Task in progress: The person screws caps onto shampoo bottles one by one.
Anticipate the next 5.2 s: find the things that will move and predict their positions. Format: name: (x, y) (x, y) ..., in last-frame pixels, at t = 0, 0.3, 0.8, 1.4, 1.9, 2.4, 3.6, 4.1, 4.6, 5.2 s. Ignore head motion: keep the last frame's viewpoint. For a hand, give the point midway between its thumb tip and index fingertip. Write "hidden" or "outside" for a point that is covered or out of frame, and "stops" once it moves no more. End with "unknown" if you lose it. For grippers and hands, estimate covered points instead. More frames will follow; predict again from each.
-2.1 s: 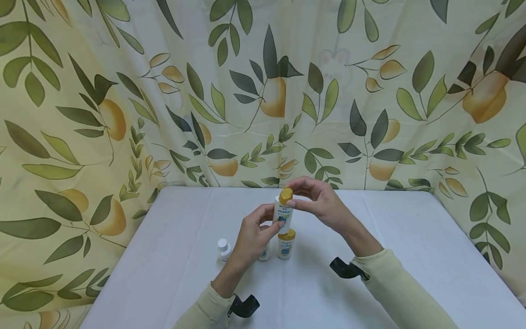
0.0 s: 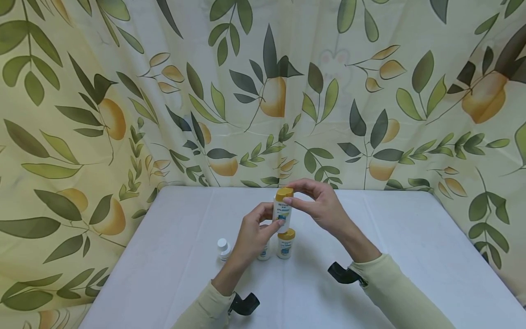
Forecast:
white shampoo bottle: (282, 217) (282, 217) (282, 216) (283, 215) (286, 216) (294, 214) (307, 221) (309, 230) (309, 239) (308, 247)
yellow bottle cap: (284, 193) (285, 193) (285, 192) (286, 191) (289, 192) (297, 195) (308, 206) (311, 215) (311, 223) (312, 230)
left hand: (292, 213) (292, 213) (293, 213) (294, 212) (296, 212) (305, 210) (317, 211) (319, 220) (320, 229) (319, 237)
right hand: (294, 195) (294, 195) (294, 194) (294, 193) (297, 193) (304, 196) (316, 206) (318, 215) (319, 223) (320, 231)

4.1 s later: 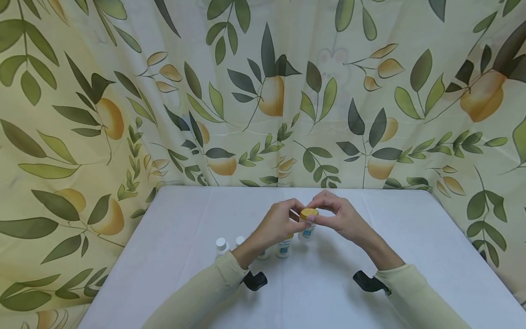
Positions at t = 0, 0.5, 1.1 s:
white shampoo bottle: (307, 229) (307, 239) (306, 246)
yellow bottle cap: (309, 214) (310, 222) (310, 229)
left hand: (318, 220) (318, 229) (318, 236)
right hand: (316, 214) (317, 222) (318, 230)

